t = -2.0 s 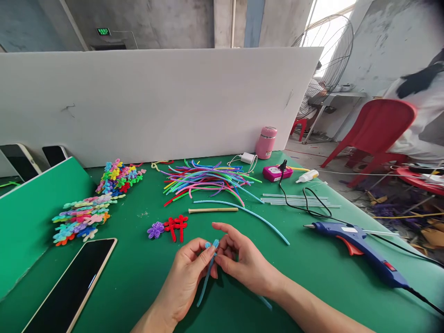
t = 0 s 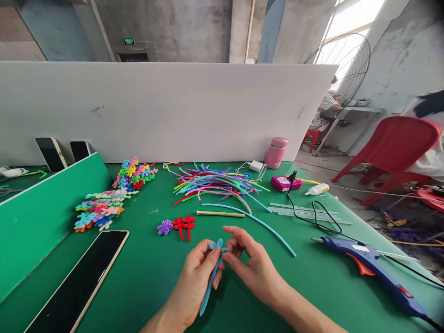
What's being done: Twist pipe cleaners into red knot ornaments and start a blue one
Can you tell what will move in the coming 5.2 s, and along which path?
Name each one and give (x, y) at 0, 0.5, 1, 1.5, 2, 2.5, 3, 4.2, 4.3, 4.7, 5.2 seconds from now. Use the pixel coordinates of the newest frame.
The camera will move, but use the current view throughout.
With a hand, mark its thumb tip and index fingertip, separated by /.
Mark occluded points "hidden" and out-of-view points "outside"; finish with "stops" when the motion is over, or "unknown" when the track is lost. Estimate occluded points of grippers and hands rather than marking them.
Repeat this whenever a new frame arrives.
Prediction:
light blue looped pipe cleaner: (219, 253) (219, 249) (219, 256) (219, 247) (222, 253) (220, 253) (219, 253) (220, 253) (220, 253) (232, 262) (218, 253)
left hand: (223, 245)/(221, 259) (224, 246)/(221, 261) (223, 247)/(220, 261) (222, 245)/(213, 265) (220, 248)/(219, 260) (225, 247)/(218, 262) (221, 244)/(215, 260) (225, 251)/(222, 267) (224, 251)/(221, 268) (228, 266)/(228, 284) (222, 247)/(218, 258)
right hand: (227, 254)/(223, 233) (229, 250)/(228, 233) (226, 257)/(222, 241) (234, 243)/(228, 228) (229, 246)/(226, 230) (230, 248)/(225, 229) (228, 254)/(223, 233) (230, 257)/(222, 237) (231, 257)/(223, 235) (235, 266)/(223, 246) (228, 258)/(220, 235)

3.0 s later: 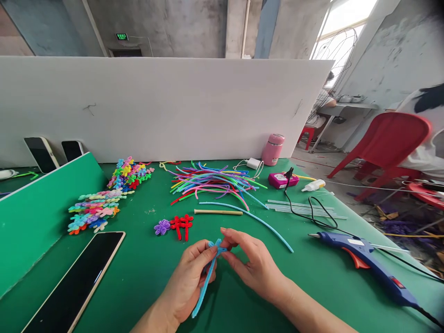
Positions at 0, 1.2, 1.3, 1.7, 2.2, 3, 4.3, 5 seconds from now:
light blue looped pipe cleaner: (216, 252) (217, 252) (218, 252) (229, 261) (216, 252) (222, 255) (213, 244) (227, 242)
left hand: (218, 243)/(212, 259) (223, 249)/(219, 266) (222, 250)/(218, 267) (225, 264)/(226, 282) (219, 246)/(215, 257) (226, 252)/(222, 272) (214, 251)/(216, 254) (225, 257)/(228, 263)
right hand: (226, 252)/(220, 231) (228, 256)/(219, 236) (228, 255)/(220, 233) (233, 264)/(221, 244) (226, 256)/(218, 234) (227, 255)/(221, 233) (222, 255)/(220, 229) (229, 239)/(229, 224)

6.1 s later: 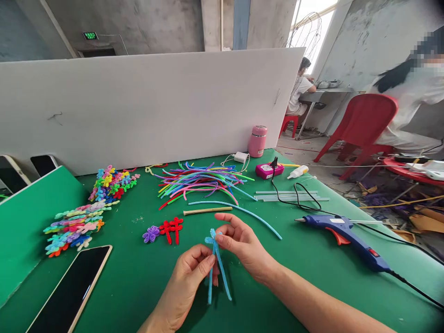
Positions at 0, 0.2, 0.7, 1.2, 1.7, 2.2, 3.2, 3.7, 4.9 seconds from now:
light blue looped pipe cleaner: (214, 245) (209, 250) (213, 259) (202, 246) (203, 253) (202, 251) (213, 267) (208, 262) (202, 246)
left hand: (215, 253)/(217, 263) (213, 252)/(215, 263) (220, 258)/(214, 279) (204, 244)/(210, 242) (200, 242)/(202, 254) (203, 243)/(200, 255) (219, 254)/(212, 268) (212, 252)/(210, 261) (203, 239)/(203, 249)
right hand: (216, 237)/(216, 219) (213, 245)/(210, 226) (210, 249)/(211, 229) (209, 248)/(207, 228) (207, 260)/(205, 232) (217, 234)/(213, 222) (226, 231)/(220, 220) (228, 227)/(223, 214) (222, 232)/(216, 222)

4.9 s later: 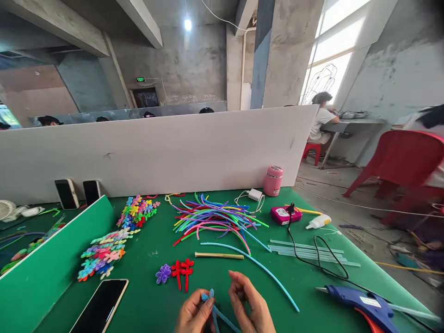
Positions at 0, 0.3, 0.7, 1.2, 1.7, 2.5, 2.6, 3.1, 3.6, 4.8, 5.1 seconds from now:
light blue looped pipe cleaner: (212, 303) (215, 295) (204, 288) (204, 285) (206, 269) (205, 279) (207, 281) (211, 282) (215, 279) (210, 280) (213, 276)
left hand: (214, 296)/(213, 307) (216, 289)/(214, 301) (207, 283)/(206, 293) (204, 279)/(204, 287) (206, 264)/(202, 272) (206, 272)/(198, 283) (208, 273)/(200, 286) (211, 280)/(205, 295) (214, 282)/(211, 298) (211, 276)/(206, 291) (213, 275)/(209, 292)
right hand: (233, 293)/(228, 278) (230, 283)/(228, 270) (218, 288)/(219, 273) (213, 300)/(209, 285) (213, 280)/(209, 261) (207, 287)/(205, 274) (209, 286)/(205, 274) (212, 289)/(207, 271) (215, 276)/(213, 268) (213, 284)/(203, 266) (214, 277)/(211, 263)

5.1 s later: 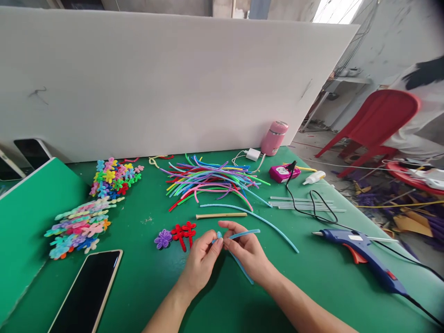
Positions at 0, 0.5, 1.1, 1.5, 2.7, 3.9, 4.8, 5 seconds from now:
light blue looped pipe cleaner: (223, 239) (215, 236) (219, 243) (221, 239) (216, 239) (220, 239) (211, 228) (216, 238)
left hand: (223, 238)/(221, 254) (212, 232)/(207, 245) (219, 238)/(215, 251) (220, 237)/(218, 250) (216, 234)/(212, 245) (214, 232)/(219, 242) (214, 231)/(217, 233) (221, 242)/(222, 252)
right hand: (225, 240)/(219, 226) (226, 239)/(221, 237) (223, 248)/(215, 234) (223, 241)/(217, 228) (221, 248)/(215, 235) (223, 236)/(221, 251) (227, 235)/(224, 239) (227, 237)/(221, 235)

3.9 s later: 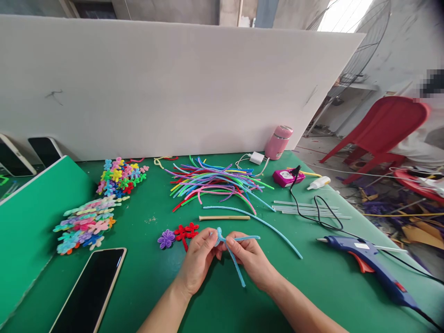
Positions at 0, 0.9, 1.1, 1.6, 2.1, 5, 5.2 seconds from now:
light blue looped pipe cleaner: (223, 240) (214, 229) (219, 240) (233, 263) (221, 250) (215, 261) (213, 259)
left hand: (218, 233)/(222, 243) (217, 232)/(220, 234) (224, 244)/(225, 254) (236, 266)/(232, 284) (223, 254)/(226, 262) (216, 260)/(216, 263) (216, 256)/(216, 261)
right hand: (227, 238)/(224, 252) (230, 237)/(227, 241) (230, 239)/(225, 237) (232, 263)/(236, 269) (233, 256)/(229, 258) unknown

